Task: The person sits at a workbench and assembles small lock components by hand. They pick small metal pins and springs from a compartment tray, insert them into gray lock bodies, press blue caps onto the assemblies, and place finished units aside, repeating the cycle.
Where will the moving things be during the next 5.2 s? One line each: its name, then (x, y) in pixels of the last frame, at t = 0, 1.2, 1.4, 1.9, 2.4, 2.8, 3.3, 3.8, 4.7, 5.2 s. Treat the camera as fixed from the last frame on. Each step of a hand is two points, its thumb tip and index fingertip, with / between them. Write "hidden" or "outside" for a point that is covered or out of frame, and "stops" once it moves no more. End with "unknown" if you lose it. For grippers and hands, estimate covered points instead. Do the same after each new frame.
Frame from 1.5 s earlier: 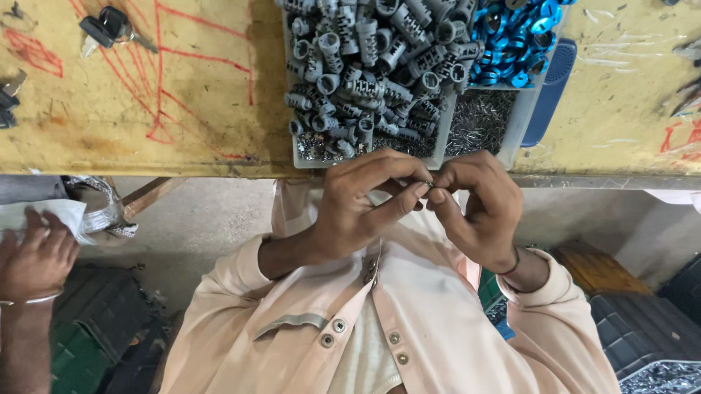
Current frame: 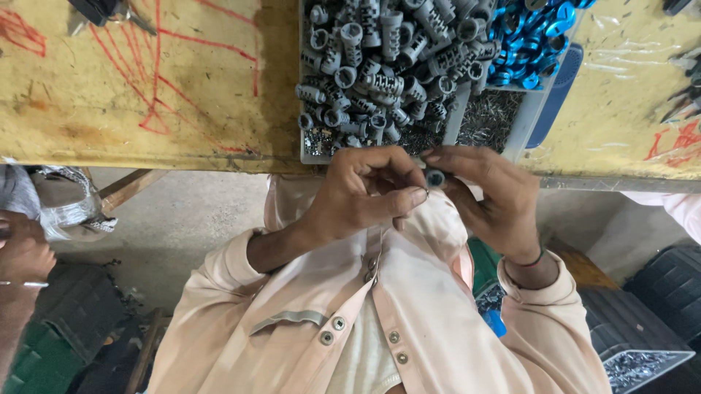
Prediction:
gray lock body: (435, 178) (430, 202) hidden hidden hidden (451, 184) (439, 181) (434, 203) (620, 66) (601, 89)
blue lock cap: hidden hidden (553, 59) (436, 189) (443, 188) (462, 184) (449, 180) (445, 206) (630, 53) (611, 77)
black-headed keys on a ring: hidden hidden hidden hidden hidden (519, 180) (480, 172) (523, 146) (597, 100) (586, 119)
left hand: (417, 197)/(418, 192) (420, 209)/(425, 196) (421, 204)/(433, 194) (426, 196)/(442, 172) (430, 197)/(438, 169) (444, 196)/(455, 168) (426, 182)/(439, 158) (429, 219)/(435, 194) (330, 149)/(325, 139) (317, 158)/(324, 143)
right hand: (441, 177)/(441, 160) (543, 56)/(562, 40) (545, 72)/(565, 65) (437, 195)/(446, 164) (679, 19)/(693, 0) (556, 164)/(539, 149) (486, 165)/(478, 148) (460, 208)/(448, 171) (585, 124)/(614, 92) (438, 147)/(439, 139)

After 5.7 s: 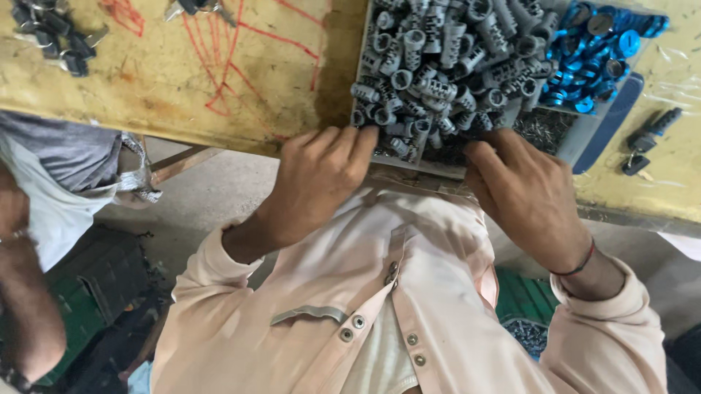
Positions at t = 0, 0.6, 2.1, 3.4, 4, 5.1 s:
left hand: (354, 158)/(362, 137) (401, 129)/(423, 108) (499, 170)/(505, 149) (456, 180)/(464, 170) (453, 214)/(457, 211) (483, 159)/(473, 156)
right hand: (470, 173)/(475, 160) (509, 140)/(518, 138) (533, 153)/(539, 137) (469, 185)/(477, 179) (486, 161)/(502, 146) (520, 148)/(503, 139)

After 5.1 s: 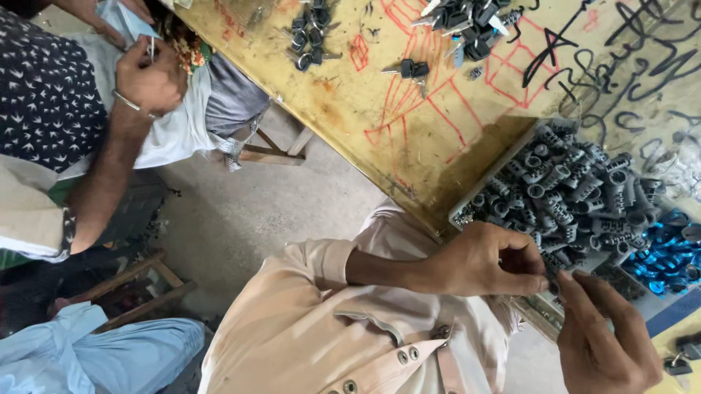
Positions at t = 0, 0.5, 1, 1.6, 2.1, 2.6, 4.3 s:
gray lock body: (554, 286) (563, 295) (550, 292) (534, 288) (536, 285) (524, 299) hidden
left hand: (543, 288)/(531, 282) (557, 292)/(542, 287) (524, 292)/(521, 288) (532, 273)/(529, 276) (528, 289)/(520, 273) (507, 297)/(517, 293) (561, 307)/(589, 289)
right hand: (574, 298)/(566, 282) (576, 318)/(575, 302) (533, 315)/(546, 301) (536, 294)/(561, 290) (542, 294)/(558, 291) (672, 253)/(683, 248) outside

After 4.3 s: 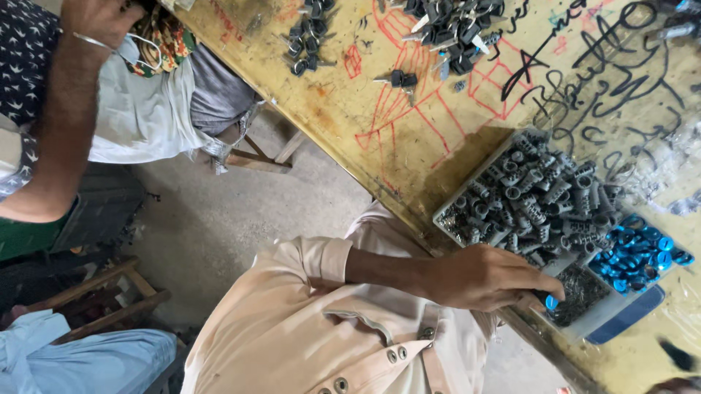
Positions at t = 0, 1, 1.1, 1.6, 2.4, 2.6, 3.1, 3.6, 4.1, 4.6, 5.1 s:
tiny metal lock piece: hidden hidden hidden hidden hidden hidden hidden (498, 292) (480, 298) (495, 305) (489, 312)
left hand: (535, 311)/(561, 293) (477, 311)/(462, 293) (455, 273)/(448, 260) (414, 226)/(420, 224) (480, 285)/(497, 280) (492, 289)/(507, 280) (492, 290)/(507, 282) (483, 288)/(499, 279) (474, 297)/(479, 291) (487, 302)/(490, 300) (482, 306)/(485, 302)
right hand: (672, 358)/outside (540, 318)/(582, 266) (611, 286)/(689, 278) (500, 294)/(499, 279) (509, 291)/(510, 284) (512, 298)/(499, 295) (513, 300)/(500, 291) (500, 296)/(514, 293) (529, 308)/(545, 306) (507, 315)/(518, 312) (488, 323)/(498, 315)

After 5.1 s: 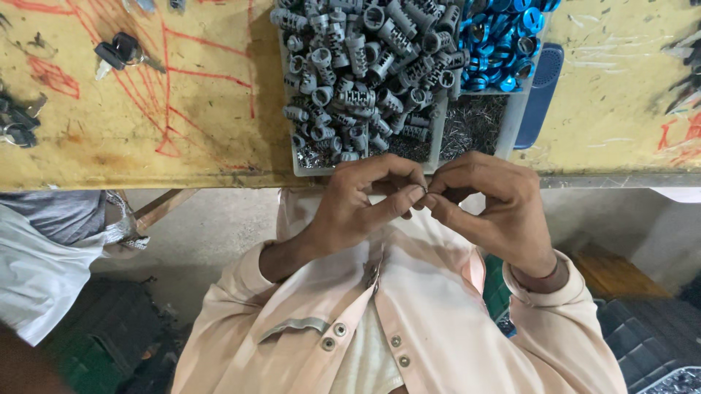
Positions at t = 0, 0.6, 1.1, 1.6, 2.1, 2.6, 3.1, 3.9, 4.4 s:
tiny metal lock piece: (425, 192) (418, 187) (415, 188) (416, 194) (418, 188) (429, 195) (418, 199) (422, 228) (410, 207)
left hand: (414, 194)/(418, 184) (409, 190)/(411, 180) (404, 189)/(407, 184) (404, 195)/(408, 186) (403, 190)/(416, 187) (416, 202)/(424, 190) (416, 207)/(415, 194) (414, 235)/(418, 221) (406, 215)/(407, 210)
right hand: (431, 203)/(434, 189) (423, 187)/(432, 180) (417, 192)/(430, 181) (422, 197)/(434, 187) (428, 192)/(432, 183) (434, 195)/(439, 182) (418, 205)/(427, 185) (423, 224)/(432, 215) (429, 202)/(420, 191)

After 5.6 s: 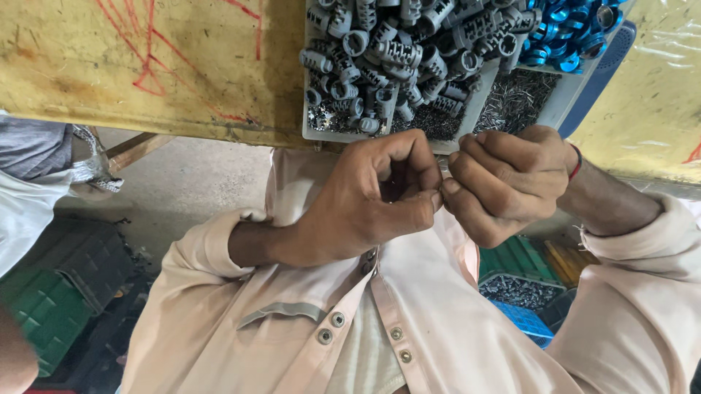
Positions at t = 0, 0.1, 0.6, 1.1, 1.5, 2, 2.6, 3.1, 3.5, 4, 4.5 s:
tiny metal lock piece: (441, 193) (441, 194) (450, 192) (446, 180) (448, 170) (427, 175) (436, 171) (425, 171) (433, 179) (430, 172) (429, 172)
left hand: (436, 207)/(421, 196) (439, 208)/(423, 196) (443, 206)/(424, 200) (434, 188)/(437, 173) (429, 177)/(448, 176) (422, 179)/(429, 163) (423, 175)/(428, 167) (415, 176)/(419, 163) (424, 183)/(424, 169) (420, 176)/(424, 168) (415, 175)/(426, 169)
right hand: (445, 187)/(456, 185) (449, 186)/(456, 188) (457, 180)/(469, 180) (433, 190)/(447, 157) (459, 170)/(454, 161) (425, 176)/(436, 162) (514, 92)/(542, 92) (454, 167)/(469, 143) (440, 178)/(456, 163) (445, 161)/(454, 167) (493, 171)/(501, 151)

